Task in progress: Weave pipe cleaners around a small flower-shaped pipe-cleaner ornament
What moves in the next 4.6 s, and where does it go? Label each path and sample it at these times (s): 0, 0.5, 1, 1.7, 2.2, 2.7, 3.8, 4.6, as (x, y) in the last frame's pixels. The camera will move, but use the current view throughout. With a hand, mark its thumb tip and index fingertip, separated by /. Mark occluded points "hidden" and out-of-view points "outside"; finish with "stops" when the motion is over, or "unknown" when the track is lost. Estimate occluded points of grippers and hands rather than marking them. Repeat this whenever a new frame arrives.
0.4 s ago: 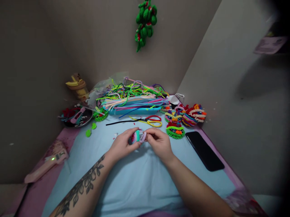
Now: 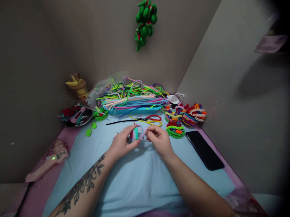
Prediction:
small pastel pipe-cleaner ornament with lilac strand: (137, 133) (135, 132) (136, 133) (139, 137) (141, 139) (140, 138) (137, 133) (130, 128)
left hand: (139, 141)/(138, 126) (137, 138)/(135, 124) (136, 134)/(136, 125) (139, 138)/(141, 129) (141, 142)/(142, 132) (141, 142)/(142, 131) (137, 132)/(136, 126) (131, 128)/(129, 123)
right hand: (147, 131)/(145, 133) (143, 139)/(137, 136) (138, 142)/(136, 133) (148, 131)/(146, 127) (148, 130)/(146, 129) (145, 131)/(144, 131) (134, 142)/(138, 125) (134, 151)/(128, 153)

